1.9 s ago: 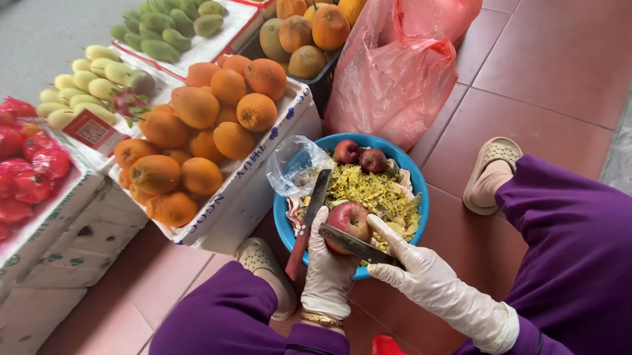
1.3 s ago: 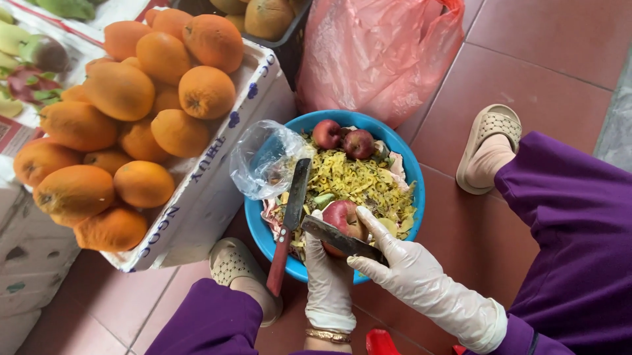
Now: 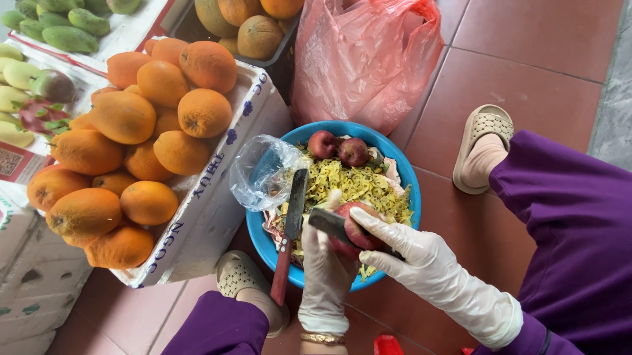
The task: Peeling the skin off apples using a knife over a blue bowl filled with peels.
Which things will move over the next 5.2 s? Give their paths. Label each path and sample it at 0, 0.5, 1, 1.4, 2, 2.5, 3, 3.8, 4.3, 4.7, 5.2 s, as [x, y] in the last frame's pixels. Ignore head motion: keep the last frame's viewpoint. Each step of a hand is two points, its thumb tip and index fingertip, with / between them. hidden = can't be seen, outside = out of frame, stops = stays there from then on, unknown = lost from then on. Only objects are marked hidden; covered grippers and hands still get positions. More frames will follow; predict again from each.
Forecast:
red apple: [355, 228] [348, 227] [349, 225] [344, 220] [331, 232] [332, 235] [352, 241] [339, 246] [342, 255] [342, 261] [343, 239]
dark knife with brown wooden handle: [341, 228] [356, 219] [355, 219] [368, 215] [373, 218] [354, 242] [369, 228] [354, 242] [356, 247] [354, 246] [355, 233]
left hand: [315, 217]/[340, 192] [352, 246]/[329, 197] [340, 237]/[330, 204] [356, 243]/[329, 203] [307, 234]/[319, 209] [304, 227]/[327, 215] [320, 217]/[349, 212] [304, 226]/[344, 218] [307, 222]/[341, 218] [304, 222]/[350, 218] [319, 228]/[340, 213]
right hand: [369, 264]/[360, 217] [373, 251]/[368, 204] [370, 250]/[368, 203] [375, 224]/[361, 204] [382, 217]/[386, 191] [357, 265]/[350, 218] [383, 251]/[373, 222] [369, 266]/[359, 233] [369, 266]/[358, 239] [370, 265]/[356, 239] [365, 256]/[363, 217]

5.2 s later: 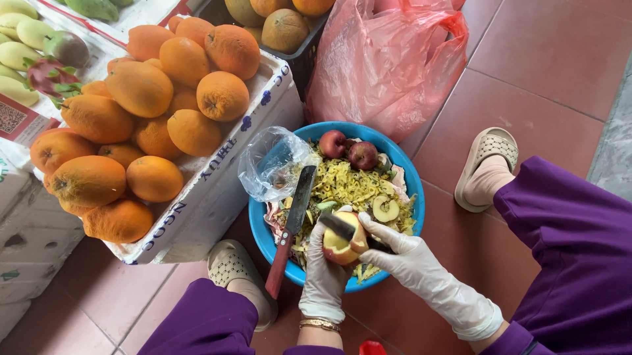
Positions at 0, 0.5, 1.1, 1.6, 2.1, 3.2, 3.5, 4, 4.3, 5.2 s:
red apple: [343, 240] [341, 250] [339, 241] [342, 247] [340, 254] [348, 237] [343, 243] [343, 247] [346, 234] [327, 214]
dark knife with brown wooden handle: [355, 235] [357, 238] [356, 234] [359, 235] [359, 244] [362, 226] [359, 229] [360, 228] [382, 238] [379, 238]
left hand: [321, 225]/[341, 213] [317, 220]/[354, 217] [308, 222]/[344, 217] [316, 217]/[351, 214] [315, 212]/[363, 218] [323, 209]/[347, 212] [318, 206]/[347, 205] [314, 219]/[352, 215] [318, 219]/[347, 220] [344, 211]/[311, 196]
right hand: [363, 258]/[364, 220] [370, 258]/[358, 232] [365, 261]/[360, 227] [366, 251]/[355, 223] [374, 266]/[355, 221] [365, 246]/[366, 218] [372, 253]/[364, 221] [375, 246]/[363, 226] [389, 225]/[378, 240] [375, 245]/[371, 228]

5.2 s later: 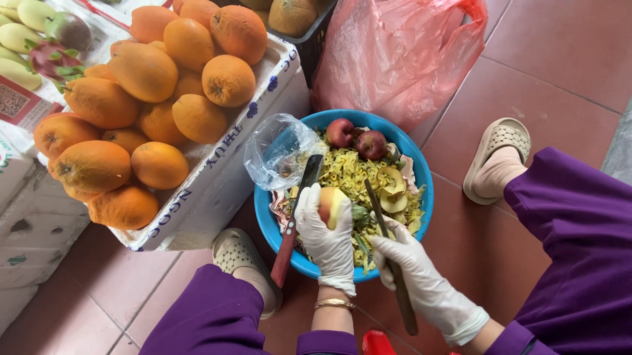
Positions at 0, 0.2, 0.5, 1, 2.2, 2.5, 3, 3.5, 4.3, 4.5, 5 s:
red apple: [332, 206] [337, 205] [333, 211] [341, 232] [342, 248] [343, 256] [353, 223] [353, 227] [344, 238] [344, 239] [350, 222]
dark knife with brown wooden handle: [384, 232] [382, 273] [406, 252] [372, 240] [367, 241] [369, 247] [370, 229] [368, 222] [368, 230] [366, 223] [366, 223]
left hand: [349, 203]/[316, 188] [353, 202]/[320, 186] [302, 206]/[318, 191] [315, 208]/[348, 206] [315, 209]/[348, 208] [314, 210]/[349, 209] [324, 209]/[358, 202] [333, 212]/[354, 206] [326, 216]/[351, 215] [324, 207]/[364, 203] [330, 213]/[349, 203]
right hand: [380, 238]/[376, 221] [364, 248]/[377, 209] [397, 220]/[403, 185] [371, 261]/[359, 211] [378, 259]/[365, 231] [378, 265]/[352, 220] [371, 254]/[371, 219] [367, 245]/[367, 210] [381, 250]/[364, 212] [379, 244]/[366, 220] [365, 246]/[368, 203]

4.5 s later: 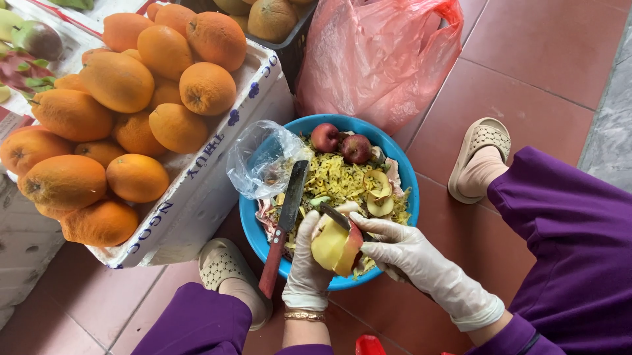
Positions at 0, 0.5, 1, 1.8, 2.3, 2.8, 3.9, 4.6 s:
red apple: [334, 245] [339, 227] [338, 230] [331, 238] [337, 225] [335, 224] [335, 224] [314, 227]
dark knife with brown wooden handle: [355, 228] [356, 228] [358, 223] [350, 224] [353, 238] [350, 228] [371, 249] [369, 241]
left hand: [313, 213]/[353, 207] [319, 219]/[338, 208] [317, 222]/[332, 207] [309, 216]/[343, 202] [318, 219]/[333, 206] [315, 213]/[332, 202] [315, 213]/[322, 201] [288, 219]/[299, 211]
right hand: [369, 248]/[356, 225] [355, 251]/[357, 208] [362, 239]/[354, 206] [363, 247]/[351, 219] [354, 262]/[351, 210] [350, 249]/[350, 207] [358, 225]/[342, 211] [373, 225]/[353, 239]

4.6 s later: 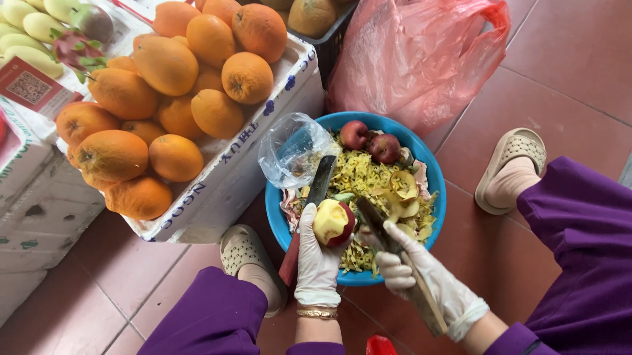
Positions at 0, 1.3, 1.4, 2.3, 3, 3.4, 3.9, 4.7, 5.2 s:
red apple: [333, 223] [351, 220] [349, 219] [350, 223] [349, 223] [343, 225] [344, 233] stops
dark knife with brown wooden handle: [387, 242] [374, 227] [378, 226] [367, 230] [407, 247] [368, 240] [368, 228] [371, 227] [368, 240]
left hand: [308, 212]/[318, 205] [328, 208]/[346, 205] [328, 208]/[345, 205] [327, 208]/[347, 201] [328, 209]/[341, 203] [327, 213]/[341, 204] [329, 216]/[340, 206] [330, 224]/[342, 205] [328, 216]/[342, 205]
right hand: [392, 226]/[371, 238] [373, 231]/[372, 220] [380, 223]/[373, 221] [365, 250]/[369, 214] [388, 221]/[380, 202] [366, 256]/[360, 207] [372, 244]/[364, 219] [380, 240]/[368, 216] [367, 266]/[366, 216]

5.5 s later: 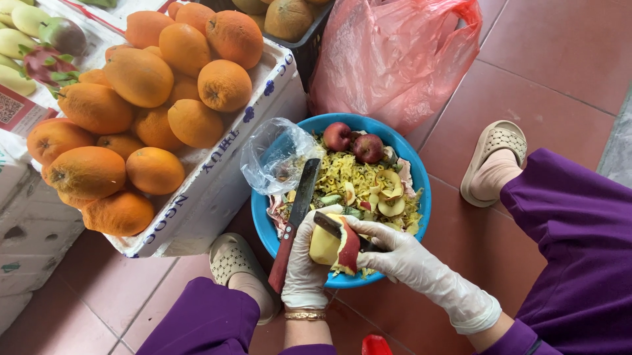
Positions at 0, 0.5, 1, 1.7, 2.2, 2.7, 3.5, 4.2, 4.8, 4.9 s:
dark knife with brown wooden handle: [357, 241] [356, 237] [374, 239] [348, 256] [384, 225] [357, 260] [350, 249] [354, 240] stops
right hand: [359, 259]/[351, 225] [364, 259]/[352, 227] [379, 226]/[387, 261] [346, 279]/[343, 232] [388, 218]/[386, 239] [363, 280]/[345, 234] [351, 274]/[350, 221] [356, 260]/[349, 216] [354, 268]/[353, 217] [357, 265]/[352, 224]

